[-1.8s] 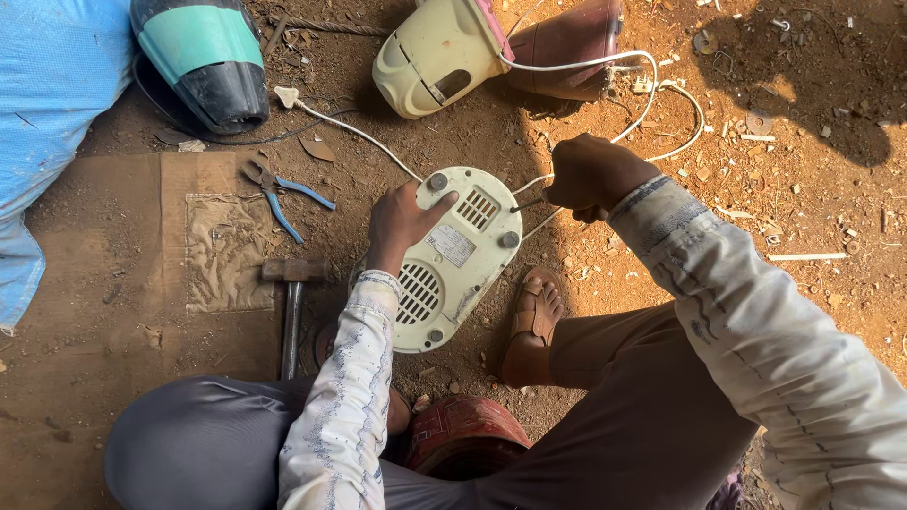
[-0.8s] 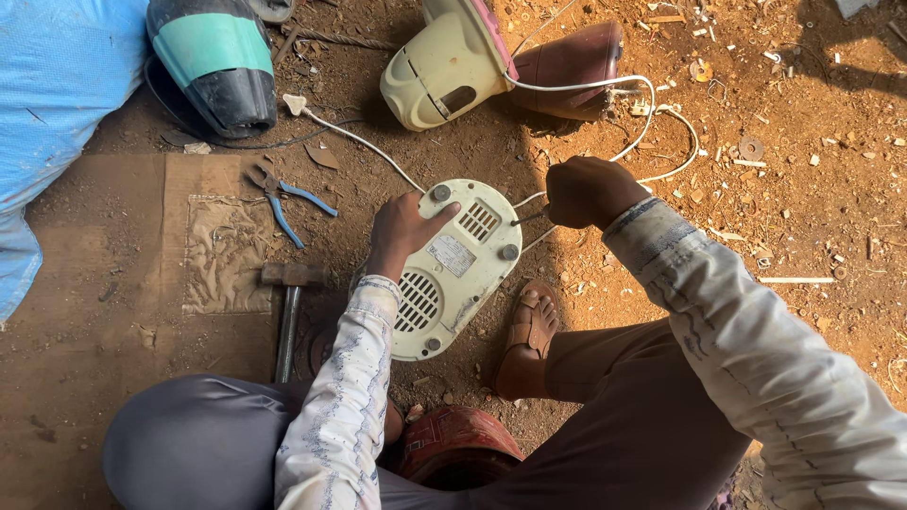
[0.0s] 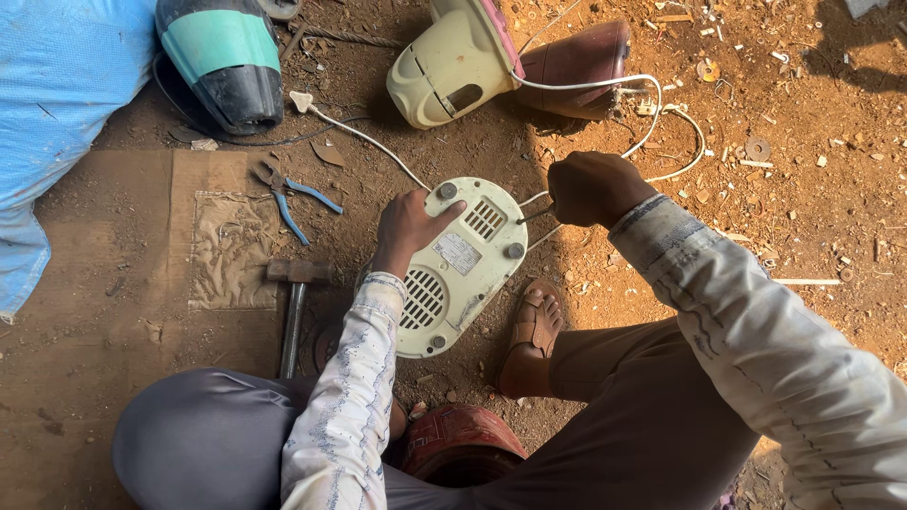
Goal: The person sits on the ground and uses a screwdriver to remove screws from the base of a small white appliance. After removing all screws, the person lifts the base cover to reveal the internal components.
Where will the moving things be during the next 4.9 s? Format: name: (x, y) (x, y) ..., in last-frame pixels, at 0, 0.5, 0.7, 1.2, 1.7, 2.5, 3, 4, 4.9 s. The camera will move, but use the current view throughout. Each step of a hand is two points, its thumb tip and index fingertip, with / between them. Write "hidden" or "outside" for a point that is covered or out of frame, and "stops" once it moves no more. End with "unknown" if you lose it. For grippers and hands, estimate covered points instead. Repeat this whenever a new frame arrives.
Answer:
left hand: (464, 207)/(430, 217) (466, 208)/(434, 217) (467, 209)/(432, 217) (467, 211)/(434, 216) (465, 221)/(441, 205) (469, 227)/(441, 219) stops
right hand: (575, 206)/(578, 206) (565, 207)/(568, 199) (557, 210)/(567, 193) (578, 209)/(579, 199) (562, 221)/(585, 234) (562, 211)/(562, 208) (577, 218)/(590, 223) (570, 217)/(579, 214) (560, 216)/(578, 208)

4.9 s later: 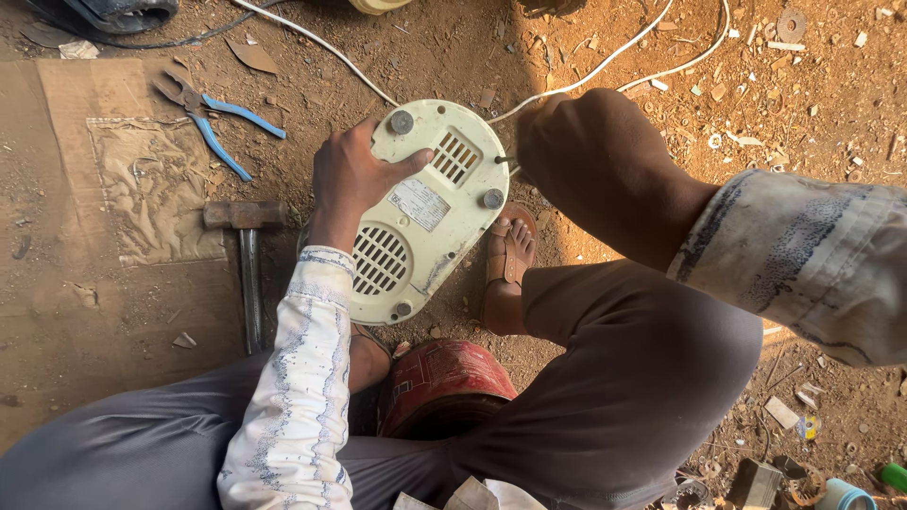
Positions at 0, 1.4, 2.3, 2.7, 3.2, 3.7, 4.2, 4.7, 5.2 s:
white oval appliance with vented base: (414, 214) (417, 209) (415, 217) (418, 212) (415, 213) (422, 212) (437, 216) (440, 221) (433, 225)
long dark screwdriver: (517, 159) (500, 148) (566, 86) (560, 70) (586, 76) (575, 80) (519, 137) (530, 148) (428, 157)
left hand: (429, 157)/(391, 147) (433, 153)/(394, 141) (434, 159)/(402, 142) (440, 158)/(401, 144) (437, 158)/(397, 144) (359, 117)/(332, 120) (359, 203)/(357, 177) (363, 208)/(358, 175) (366, 205)/(364, 177)
right hand: (546, 152)/(570, 141) (549, 150)/(529, 125) (602, 85)/(606, 61) (572, 86)/(581, 79) (603, 93)/(604, 77) (585, 100)/(592, 95) (530, 146)/(549, 143) (549, 159)/(546, 141) (471, 246)/(482, 190)

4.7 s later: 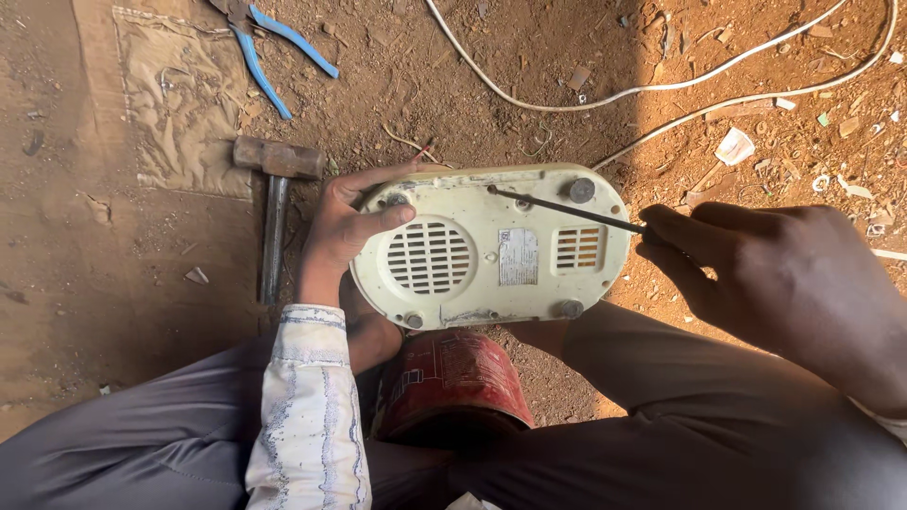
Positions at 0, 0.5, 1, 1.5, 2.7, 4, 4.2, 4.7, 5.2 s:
white oval appliance with vented base: (492, 249) (483, 250) (485, 262) (475, 258) (482, 259) (487, 266) (485, 261) (488, 265) (489, 258)
long dark screwdriver: (635, 229) (509, 211) (526, 227) (556, 221) (550, 222) (563, 225) (561, 221) (568, 240) (572, 231)
left hand: (410, 216)/(411, 167) (414, 213)/(418, 171) (420, 217)/(419, 172) (462, 206)/(436, 165) (459, 210)/(435, 168) (477, 218)/(457, 175) (477, 216)/(456, 167) (471, 215)/(450, 175) (477, 206)/(456, 162)
right hand: (655, 255)/(657, 225) (529, 328)/(564, 276) (533, 244)/(562, 236) (554, 236)/(583, 259) (552, 231)/(542, 250) (589, 261)/(616, 258) (594, 235)/(610, 245) (579, 255)/(609, 281) (577, 251)/(590, 266)

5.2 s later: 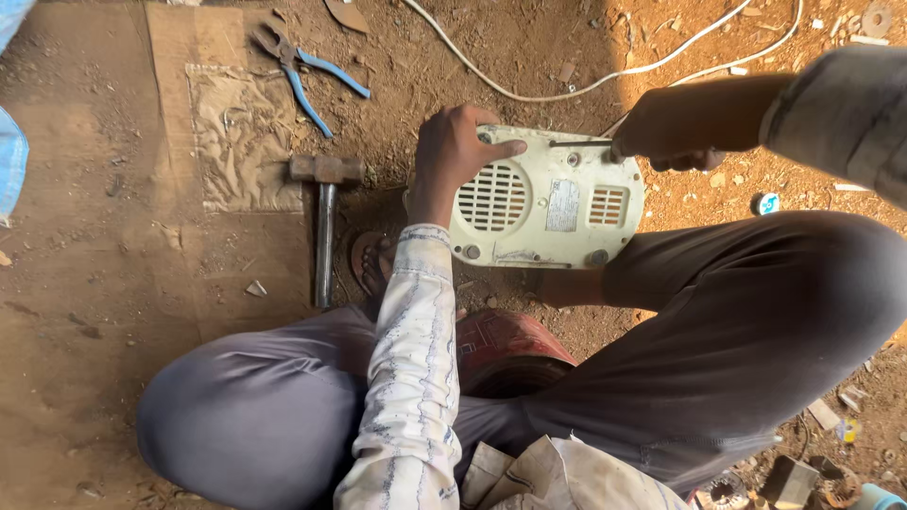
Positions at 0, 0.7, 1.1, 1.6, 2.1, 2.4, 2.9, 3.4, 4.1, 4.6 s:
white oval appliance with vented base: (539, 198) (544, 192) (545, 189) (529, 198) (530, 186) (530, 188) (532, 186) (533, 172) (536, 179) (542, 182)
long dark screwdriver: (611, 143) (605, 124) (608, 122) (633, 192) (619, 252) (603, 255) (589, 251) (568, 232) (549, 235) (555, 252)
left hand: (523, 151)/(496, 124) (523, 148)/(499, 127) (522, 148)/(496, 134) (524, 145)/(498, 117) (509, 133)/(480, 104) (509, 135)/(478, 113) (514, 120)/(478, 105) (450, 132)/(448, 117) (501, 130)/(493, 118) (510, 129)/(499, 118)
right hand: (619, 155)/(630, 170) (641, 141)/(638, 143) (631, 138)/(647, 124) (662, 200)/(693, 222) (636, 257)/(652, 271) (618, 266)/(636, 272) (603, 267)/(618, 268) (575, 249)/(595, 245) (562, 245)/(578, 252) (576, 269)/(587, 274)

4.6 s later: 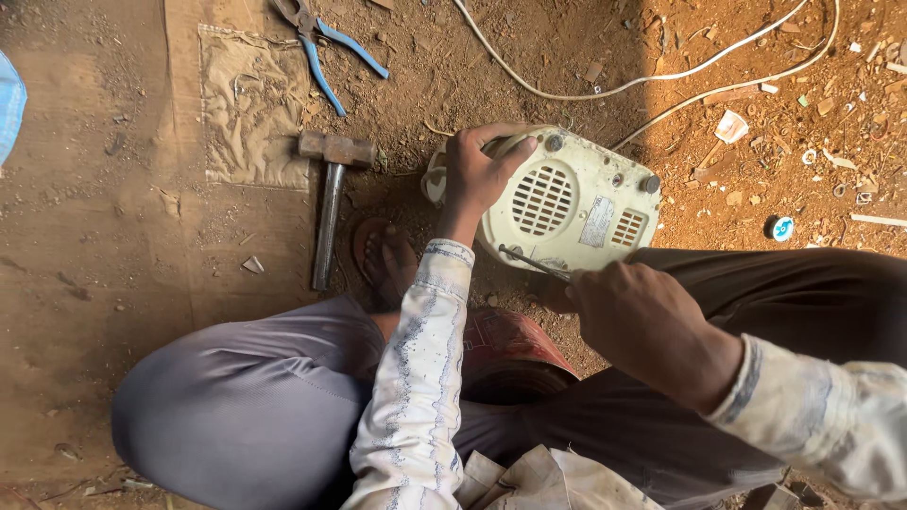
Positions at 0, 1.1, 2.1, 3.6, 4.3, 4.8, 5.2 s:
white oval appliance with vented base: (558, 200) (563, 205) (558, 205) (581, 212) (579, 207) (576, 206) (566, 211)
long dark screwdriver: (565, 278) (571, 279) (573, 274) (659, 266) (594, 273) (565, 278) (566, 293)
right hand: (585, 298)/(595, 305) (575, 284)/(587, 314) (582, 281)/(583, 290) (668, 287)/(685, 290) (607, 296)/(621, 292) (595, 318)/(601, 321) (591, 323)/(596, 324)

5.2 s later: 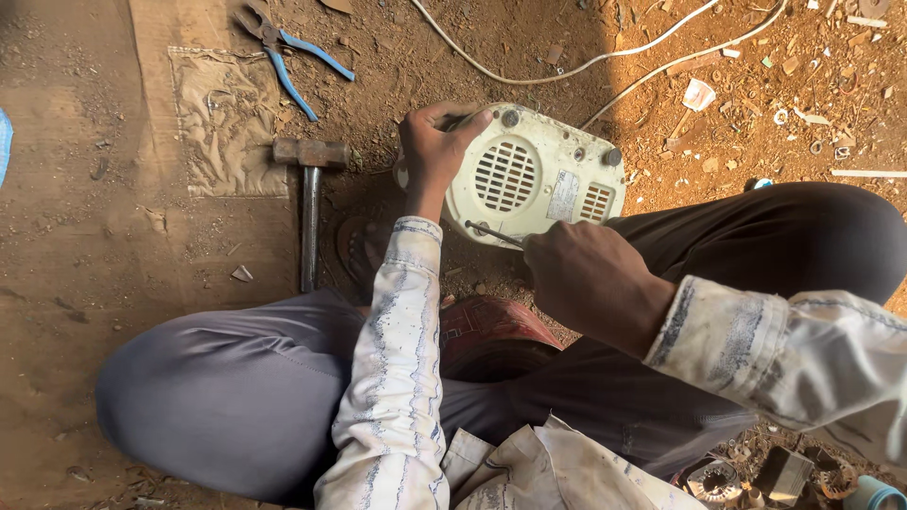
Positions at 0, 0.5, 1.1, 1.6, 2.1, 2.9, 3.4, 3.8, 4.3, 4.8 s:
white oval appliance with vented base: (527, 178) (521, 177) (521, 178) (528, 179) (540, 176) (557, 176) (556, 176) (551, 181) (537, 182) (537, 185)
long dark screwdriver: (522, 245) (514, 251) (523, 259) (531, 246) (533, 245) (584, 231) (559, 236) (531, 233) (511, 239) (548, 241)
right hand: (548, 270)/(554, 271) (530, 273)/(544, 280) (533, 270)/(517, 261) (535, 255)/(528, 248) (541, 249)/(540, 253) (614, 267)/(620, 258) (583, 267)/(601, 273) (552, 271)/(559, 283) (535, 265)/(550, 278) (559, 247)/(553, 238)

